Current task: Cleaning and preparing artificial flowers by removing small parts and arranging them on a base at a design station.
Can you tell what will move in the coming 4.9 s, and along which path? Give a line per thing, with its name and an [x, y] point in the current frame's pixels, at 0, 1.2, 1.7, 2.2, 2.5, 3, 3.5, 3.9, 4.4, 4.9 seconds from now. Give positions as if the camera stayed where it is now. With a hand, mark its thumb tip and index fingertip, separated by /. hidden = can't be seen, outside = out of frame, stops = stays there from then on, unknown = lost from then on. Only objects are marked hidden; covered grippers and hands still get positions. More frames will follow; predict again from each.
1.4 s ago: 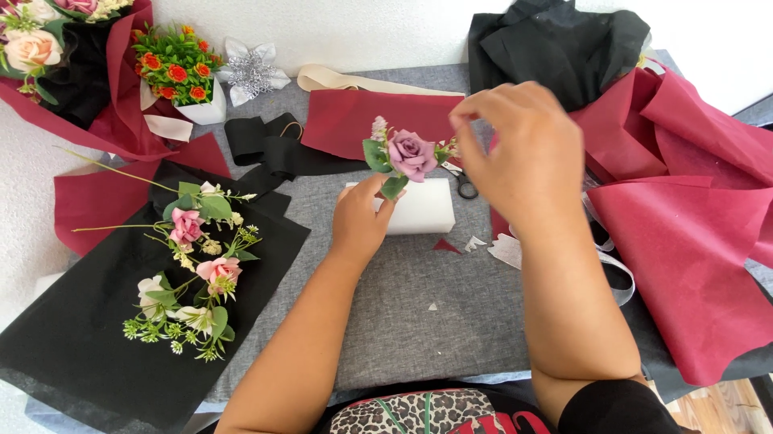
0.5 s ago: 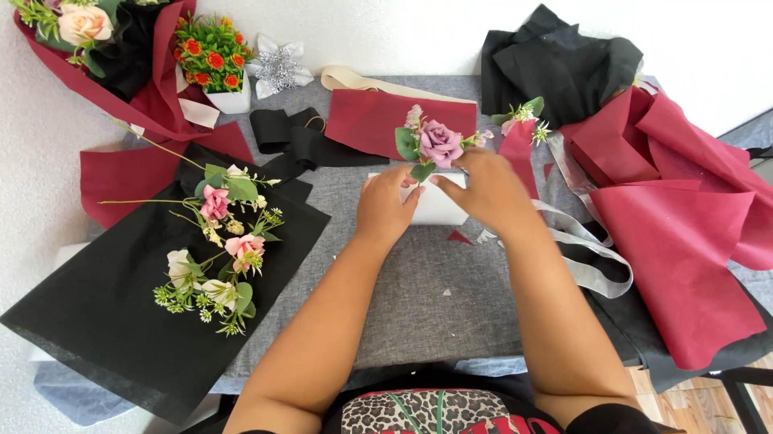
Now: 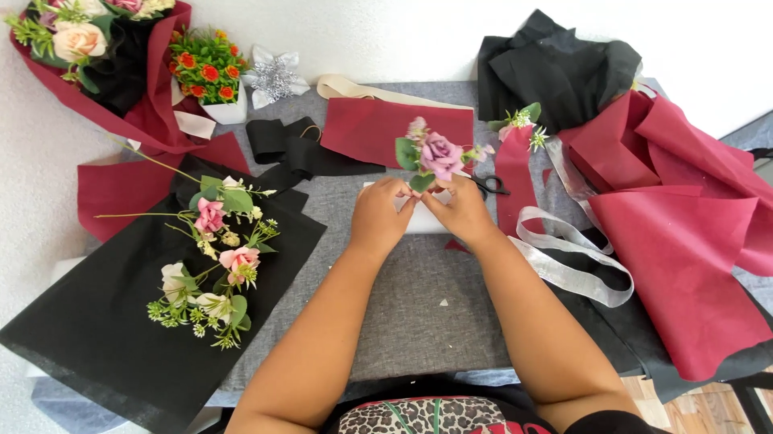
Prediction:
white foam block: [420, 210] [412, 205] [427, 203] [421, 173] [436, 200] [446, 200] [433, 191] [419, 195] stops
mauve rose sprig: [438, 157] [430, 156] [568, 109] [607, 103] [640, 107] [624, 107] [633, 113] [574, 79] [486, 60] [465, 75]
left hand: [415, 200]/[410, 199] [423, 212]/[402, 169] [444, 228]/[420, 175] [437, 208]/[391, 159] [449, 226]/[415, 165] [464, 254]/[434, 167] [426, 214]/[412, 171] [430, 206]/[408, 174] stops
right hand: [424, 195]/[424, 195] [417, 195]/[418, 196] [493, 148]/[489, 155] [528, 146]/[518, 145] [531, 153]/[520, 149] [506, 161]/[503, 160] [501, 161]/[500, 161] [465, 159]/[465, 157] [430, 147]/[429, 139] [424, 150]/[423, 146]

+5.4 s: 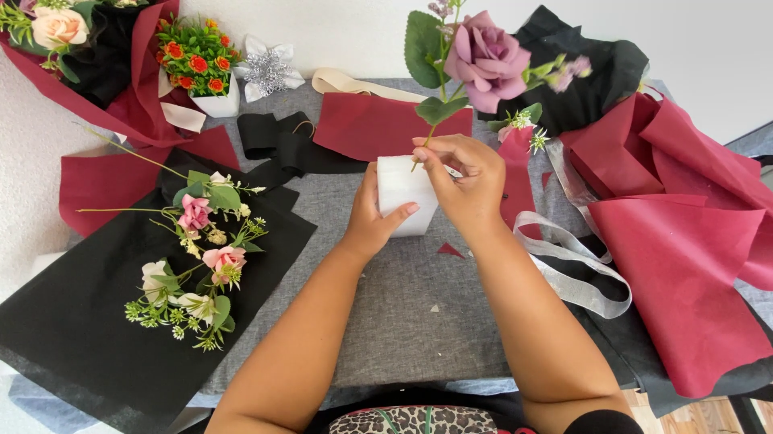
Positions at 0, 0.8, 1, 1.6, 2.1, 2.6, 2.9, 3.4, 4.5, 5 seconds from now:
mauve rose sprig: [482, 63] [507, 47] [517, 39] [520, 46] [515, 44] [521, 45] [519, 44] [509, 44] [503, 63] [487, 84]
right hand: [420, 147]/[419, 142] [440, 142]/[443, 134] [440, 142]/[442, 134] [440, 143]/[443, 135] [444, 141]/[447, 133] [445, 138]/[446, 131] [444, 139]/[447, 130] [443, 141]/[444, 134] [434, 154]/[439, 148] [429, 160]/[437, 161]

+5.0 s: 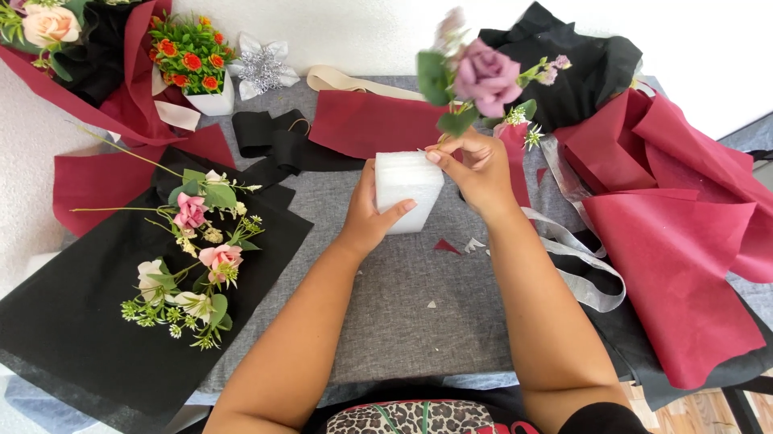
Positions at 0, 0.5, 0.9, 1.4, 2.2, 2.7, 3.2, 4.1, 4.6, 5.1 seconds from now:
white foam block: [408, 190] [409, 192] [406, 191] [407, 190] [409, 190] [408, 190] [406, 189] [362, 186] [370, 182] [380, 166]
mauve rose sprig: [482, 80] [477, 76] [457, 94] [461, 103] [465, 126] [449, 133] [448, 130] [296, 95] [371, 138] [430, 146]
left hand: [419, 203]/[398, 170] [421, 203]/[401, 171] [420, 202]/[400, 171] [422, 202]/[400, 170] [421, 202]/[400, 169] [423, 202]/[402, 169] [423, 200]/[402, 169] [319, 161]/[362, 142] [396, 194]/[347, 143] [421, 192]/[350, 148]
right hand: [425, 157]/[433, 157] [433, 145]/[437, 144] [424, 157]/[429, 156] [430, 141]/[436, 137] [434, 150]/[450, 128] [425, 151]/[433, 139] [423, 150]/[430, 137] [387, 211]/[389, 164] [406, 176]/[400, 156] [399, 201]/[413, 160]

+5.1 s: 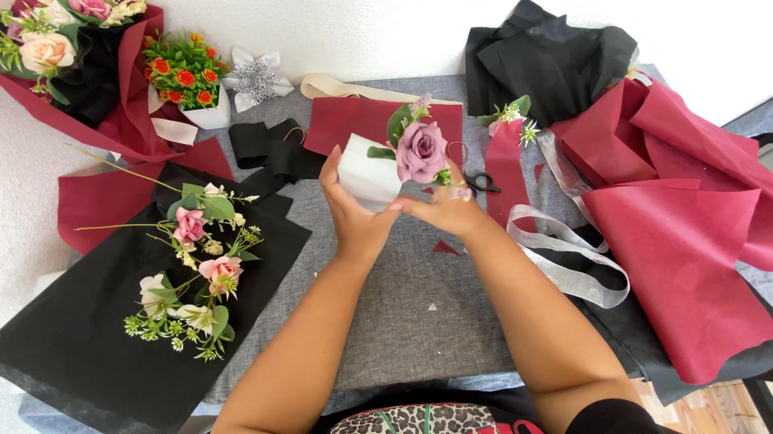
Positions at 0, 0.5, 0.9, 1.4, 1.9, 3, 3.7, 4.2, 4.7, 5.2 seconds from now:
white foam block: [371, 172] [391, 168] [392, 167] [382, 156] [386, 152] [391, 141] stops
mauve rose sprig: [420, 149] [432, 106] [432, 102] [418, 90] [428, 85] [428, 75] stops
light pink rose sprig: [221, 271] [221, 271] [221, 271] [221, 271] [221, 271] [221, 271] [220, 274] [219, 276] [276, 165] [388, 181]
left hand: [412, 197]/[340, 156] [399, 192]/[359, 162] [401, 195]/[357, 154] [385, 182]/[353, 146] [385, 187]/[360, 141] [386, 185]/[344, 148] [270, 236]/[273, 225] [207, 280]/[211, 270] [264, 168]/[251, 138] [372, 197]/[360, 194]
right hand: [392, 206]/[405, 164] [402, 170]/[413, 119] [402, 181]/[414, 125] [396, 172]/[409, 126] [400, 171]/[419, 124] [436, 154]/[461, 114] [430, 157]/[453, 120] [427, 161]/[439, 127] [432, 156]/[440, 125] [404, 201]/[404, 170]

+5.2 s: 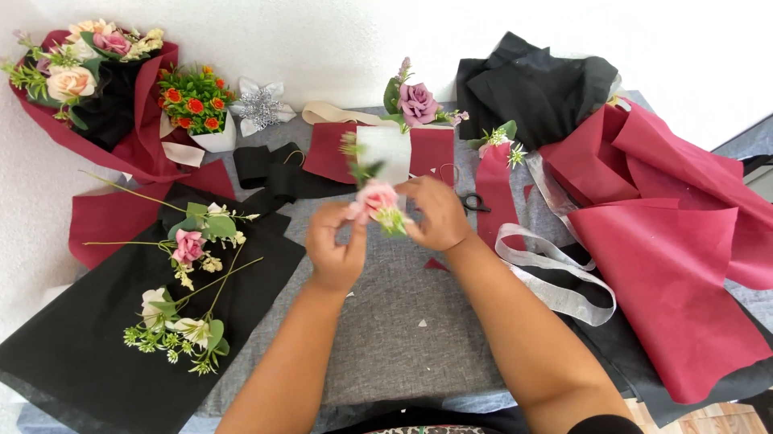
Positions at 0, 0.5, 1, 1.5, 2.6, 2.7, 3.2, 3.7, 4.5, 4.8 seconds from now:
white foam block: [385, 154] [385, 154] [385, 154] [385, 154] [395, 126] [387, 120] [360, 136] [374, 151] [354, 143] [354, 143]
mauve rose sprig: [417, 102] [417, 102] [417, 102] [417, 102] [431, 51] [428, 63] [395, 188] [392, 200] [387, 209] [387, 209]
light pink rose sprig: [377, 199] [384, 192] [394, 175] [406, 164] [471, 137] [474, 137] [481, 142] [470, 143] [402, 170] [391, 180]
left hand: [361, 214]/[350, 211] [370, 217]/[357, 205] [390, 227]/[384, 212] [388, 238]/[393, 226] [398, 145]/[359, 105] [390, 151]/[361, 107] [326, 157]/[363, 117] [340, 160]/[367, 121] [372, 202]/[369, 197] [366, 203]/[352, 193]
right hand: [394, 219]/[394, 189] [375, 210]/[379, 201] [386, 196]/[390, 191] [393, 186]/[401, 178] [459, 153]/[457, 158] [461, 154]/[459, 157] [472, 157]/[463, 156] [463, 158]/[457, 163] [398, 192]/[393, 179] [387, 205]/[386, 209]

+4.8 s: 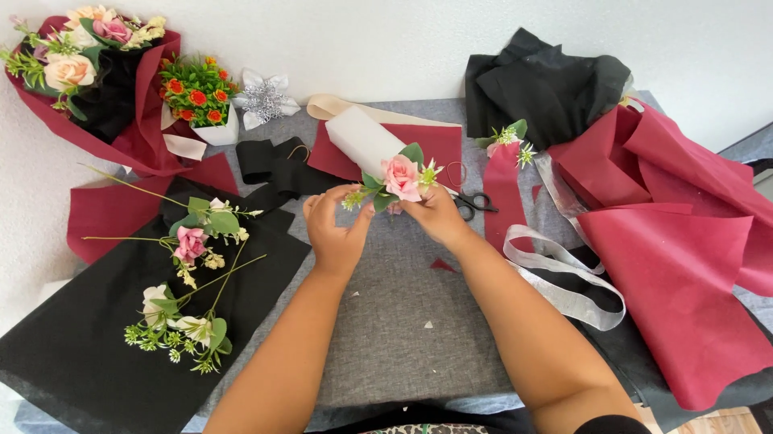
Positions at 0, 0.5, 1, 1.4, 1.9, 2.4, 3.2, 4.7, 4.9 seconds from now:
left hand: [374, 201]/[359, 191] [389, 215]/[386, 215] [402, 223]/[395, 209] [381, 216]/[381, 184] [347, 191]/[360, 192] [378, 204]/[371, 197] [361, 193]/[361, 194] [381, 210]/[380, 206] [383, 206]/[379, 204]

